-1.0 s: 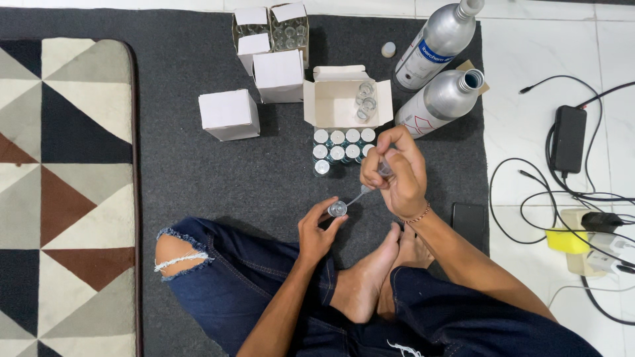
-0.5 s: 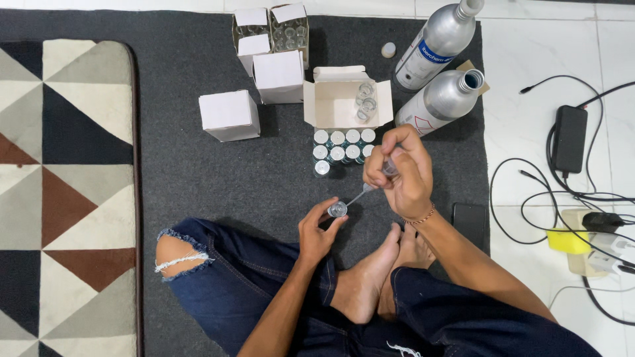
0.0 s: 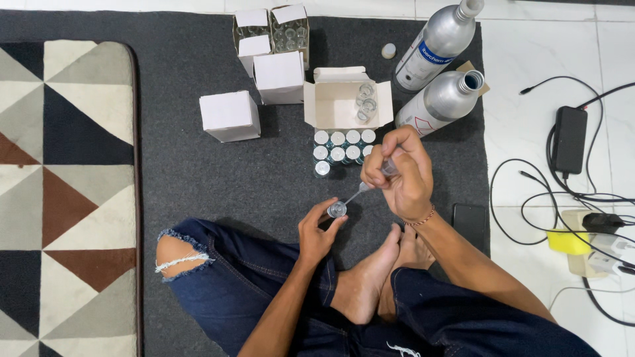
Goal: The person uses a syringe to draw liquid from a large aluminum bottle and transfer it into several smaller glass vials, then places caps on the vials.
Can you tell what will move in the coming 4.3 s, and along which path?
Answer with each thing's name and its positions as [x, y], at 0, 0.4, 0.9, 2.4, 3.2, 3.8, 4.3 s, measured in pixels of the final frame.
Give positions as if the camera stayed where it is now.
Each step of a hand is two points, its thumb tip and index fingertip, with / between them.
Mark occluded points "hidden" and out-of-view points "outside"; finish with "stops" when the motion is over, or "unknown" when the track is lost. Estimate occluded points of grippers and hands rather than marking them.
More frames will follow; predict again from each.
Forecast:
clear plastic syringe with needle: [379, 175] [380, 174] [381, 171] outside [492, 67] stops
right hand: [393, 151]/[387, 150] [393, 149]/[386, 154] [398, 147]/[390, 150] outside [507, 45]/[500, 23] [511, 41]/[490, 31] [515, 36]/[496, 26]

